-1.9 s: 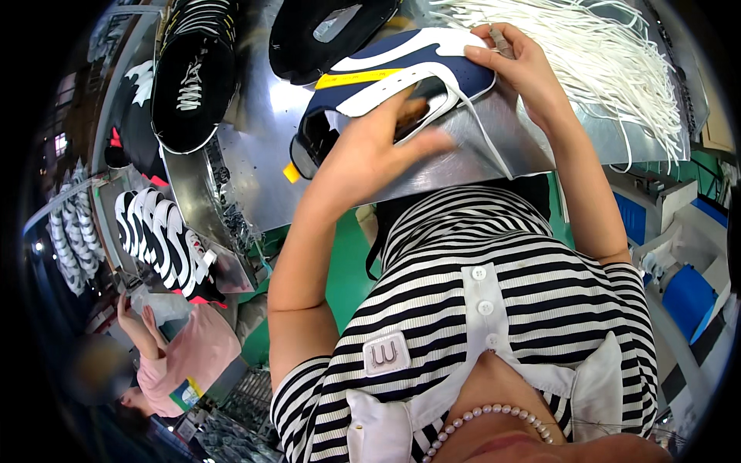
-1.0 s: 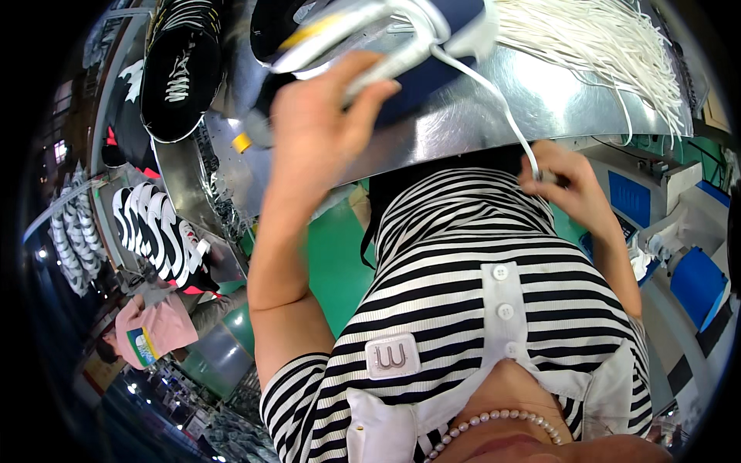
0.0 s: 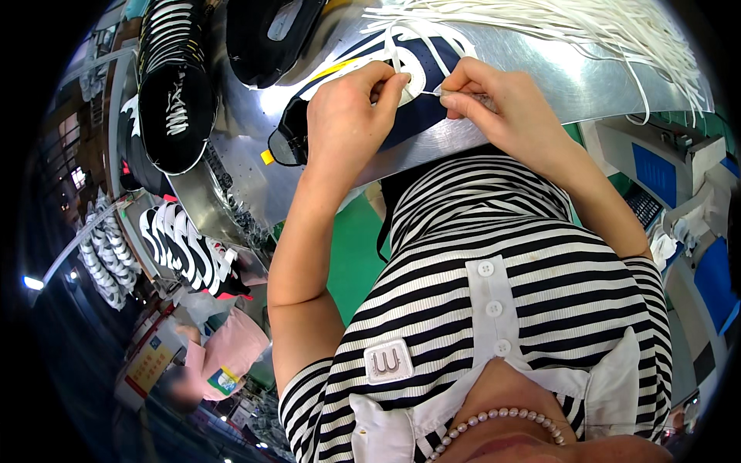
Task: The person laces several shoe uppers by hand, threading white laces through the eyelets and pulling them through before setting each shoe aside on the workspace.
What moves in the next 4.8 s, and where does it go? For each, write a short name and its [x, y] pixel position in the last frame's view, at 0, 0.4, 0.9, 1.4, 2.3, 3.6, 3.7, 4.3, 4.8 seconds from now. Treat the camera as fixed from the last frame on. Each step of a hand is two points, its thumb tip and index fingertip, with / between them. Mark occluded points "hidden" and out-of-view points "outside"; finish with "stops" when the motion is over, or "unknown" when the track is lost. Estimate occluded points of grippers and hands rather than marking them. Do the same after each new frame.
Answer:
navy and white shoe upper: [376, 87] [378, 88] [376, 102] [370, 90] [384, 102] [400, 78] [397, 78] [394, 90] [406, 90]
white shoelace: [405, 58] [415, 54] [401, 64] [425, 119] [431, 119] [446, 82] [445, 86] [452, 80] [459, 107]
lacing awl: [449, 95] [443, 94] [466, 62] [493, 25] [481, 45] [488, 32] [478, 30] [471, 41] [464, 74]
left hand: [406, 79]/[394, 85] [410, 104]/[405, 90] [402, 102]/[403, 83] [398, 124]/[395, 101] [383, 97]/[380, 91] [398, 64]/[392, 58] [385, 82]/[382, 79] [385, 72]/[393, 74] [426, 71]/[425, 74]
right hand: [448, 99]/[452, 95] [438, 96]/[443, 84] [413, 89]/[420, 69] [456, 56]/[475, 29] [447, 58]/[464, 46] [454, 46]/[446, 51] [453, 41]/[442, 48] [439, 57]/[434, 42] [442, 93]/[445, 51]

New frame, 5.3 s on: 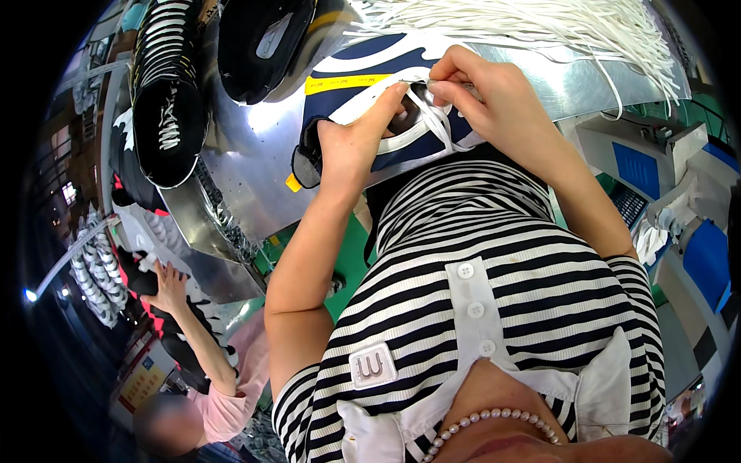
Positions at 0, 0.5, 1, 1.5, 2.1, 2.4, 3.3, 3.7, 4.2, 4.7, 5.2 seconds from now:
navy and white shoe upper: [388, 104] [379, 108] [374, 110] [375, 111] [376, 105] [373, 105] [364, 124] [365, 134] [370, 129] [369, 119] [375, 117]
white shoelace: [431, 113] [429, 132] [425, 112] [292, 124] [411, 102] [409, 101] [405, 141] [406, 129] [406, 129] [369, 111] [389, 115]
lacing awl: [446, 83] hidden hidden hidden [439, 125] [430, 122] [406, 96] [393, 88] [415, 109] hidden hidden
left hand: [404, 90]/[394, 87] [397, 101]/[404, 106] [400, 98]/[389, 84] [177, 248]/[173, 247] [393, 124]/[374, 112] [400, 128]/[381, 118] [406, 155]/[382, 146] [396, 134]/[339, 97] [381, 120]/[351, 102] [371, 129]/[353, 100] [359, 121]/[351, 101]
right hand: [435, 88]/[441, 82] [416, 94]/[420, 69] [395, 53]/[390, 47] [403, 39]/[408, 34] [437, 126]/[434, 112] [428, 123]/[434, 109] [388, 114]/[375, 102] [372, 107]/[373, 101] [407, 112]/[407, 101] [383, 120]/[380, 95] [390, 109]/[391, 90]

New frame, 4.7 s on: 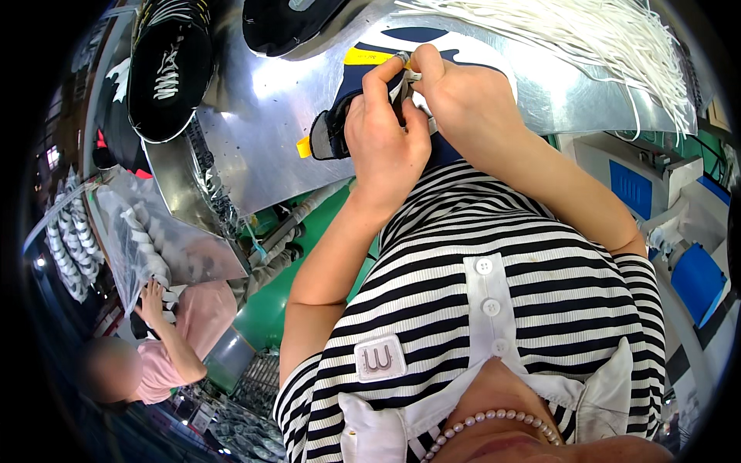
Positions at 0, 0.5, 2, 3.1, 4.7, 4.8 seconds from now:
navy and white shoe upper: [411, 93] [421, 90] [418, 51] [416, 27] [425, 71] [424, 70]
white shoelace: [412, 83] [436, 91] [456, 92] [468, 65] [461, 73] [463, 72]
left hand: [410, 104]/[399, 69] [403, 92]/[396, 69] [433, 68]/[432, 48] [433, 64]/[434, 45] [457, 97]/[443, 89] [458, 99]/[444, 91]
right hand: [424, 97]/[430, 70] [439, 86]/[445, 67] [495, 190]/[498, 184] [491, 183]/[483, 172] [471, 91]/[475, 87] [474, 95]/[478, 89]

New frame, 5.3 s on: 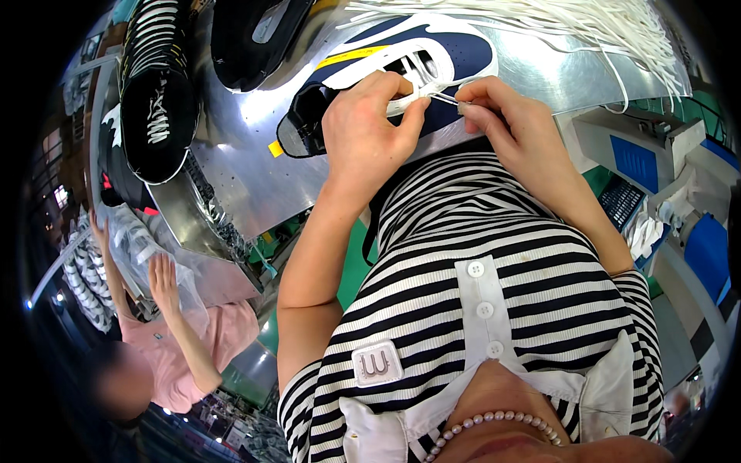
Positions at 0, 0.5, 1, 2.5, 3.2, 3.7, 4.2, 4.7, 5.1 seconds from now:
navy and white shoe upper: [388, 83] [391, 89] [383, 93] [356, 116] [363, 116] [368, 115] [370, 104] [373, 88] [371, 87]
white shoelace: [431, 88] [433, 89] [429, 109] [376, 117] [389, 120] [397, 113] [388, 100] [376, 106] [381, 89]
lacing awl: [463, 105] [453, 101] [458, 74] [420, 81] [431, 86] [447, 66] [463, 46] [438, 198] [483, 109]
left hand: [424, 101]/[404, 95] [429, 111]/[419, 103] [411, 122]/[407, 114] [355, 91]/[339, 73] [389, 102]/[352, 77] [378, 105]/[350, 73] [386, 112]/[357, 71] [357, 69]/[353, 55] [379, 130]/[340, 90]
right hand: [466, 109]/[466, 100] [453, 104]/[459, 97] [456, 91]/[441, 67] [403, 111]/[392, 99] [419, 91]/[422, 79] [413, 86]/[413, 75] [429, 59]/[418, 37] [411, 155]/[394, 154] [439, 123]/[436, 115]

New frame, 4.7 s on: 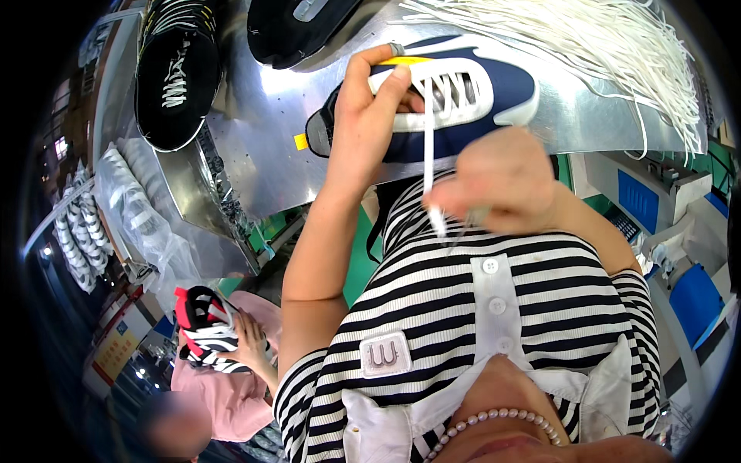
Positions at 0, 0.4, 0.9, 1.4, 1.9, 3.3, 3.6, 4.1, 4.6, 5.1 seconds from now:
navy and white shoe upper: [423, 98] [423, 99] [410, 114] [415, 104] [419, 106] [176, 104] [184, 94] stops
white shoelace: [430, 122] [437, 104] [431, 112] [442, 100] [445, 106] [180, 106] [180, 94] stops
lacing awl: [469, 220] [519, 138] [469, 95] [470, 134] [469, 133] hidden [481, 21] [459, 58] [433, 105] [440, 62]
navy and white shoe upper: [301, 23] [301, 23] [301, 23] [301, 23] [301, 23] [301, 23] [301, 23] [296, 94] [361, 119] [363, 98]
white shoelace: hidden hidden hidden hidden hidden hidden [468, 15] [696, 245] [527, 156] [426, 111]
left hand: [406, 73]/[400, 56] [418, 140]/[385, 91] [429, 133]/[409, 109] [433, 127]/[412, 107] [440, 140]/[433, 117] [215, 45]/[181, 58] [248, 31]/[212, 41] [290, 101]/[271, 85] [313, 127]/[306, 124] [364, 56]/[413, 71]
right hand: [448, 172]/[435, 171] [475, 143]/[472, 133] [436, 103]/[439, 100] [468, 136]/[476, 133] [472, 126]/[477, 124] [445, 31]/[448, 19] [460, 26]/[461, 18] unknown

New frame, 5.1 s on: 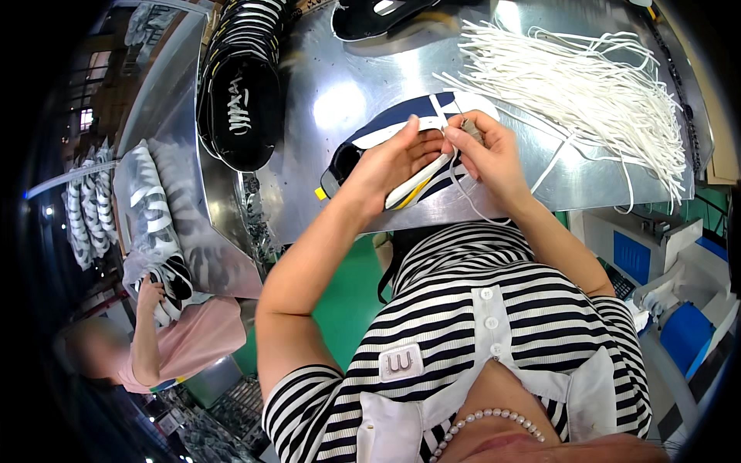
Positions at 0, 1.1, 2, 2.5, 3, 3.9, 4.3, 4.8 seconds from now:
lacing awl: [469, 130] [482, 152] [522, 104] [480, 151] [503, 224] [485, 88] [482, 82] hidden
navy and white shoe upper: [399, 150] [404, 157] [422, 149] [410, 117] [397, 112] [421, 145] [422, 146] [415, 141]
white shoelace: [454, 168] [464, 193] [472, 202] [449, 132] [454, 155] [462, 122] [463, 119] [446, 111]
left hand: [413, 115]/[445, 134] [454, 153]/[453, 142] [440, 177]/[435, 151] [434, 158]/[430, 143] [412, 150]/[405, 134] [452, 140]/[441, 134] [445, 130]/[437, 133] [459, 131]/[434, 137]
right hand: [452, 130]/[446, 130] [479, 157]/[483, 153] [494, 106]/[499, 99] [456, 161]/[457, 159] [502, 233]/[505, 226] [462, 98]/[463, 99] [465, 86]/[468, 92] [484, 106]/[485, 102]

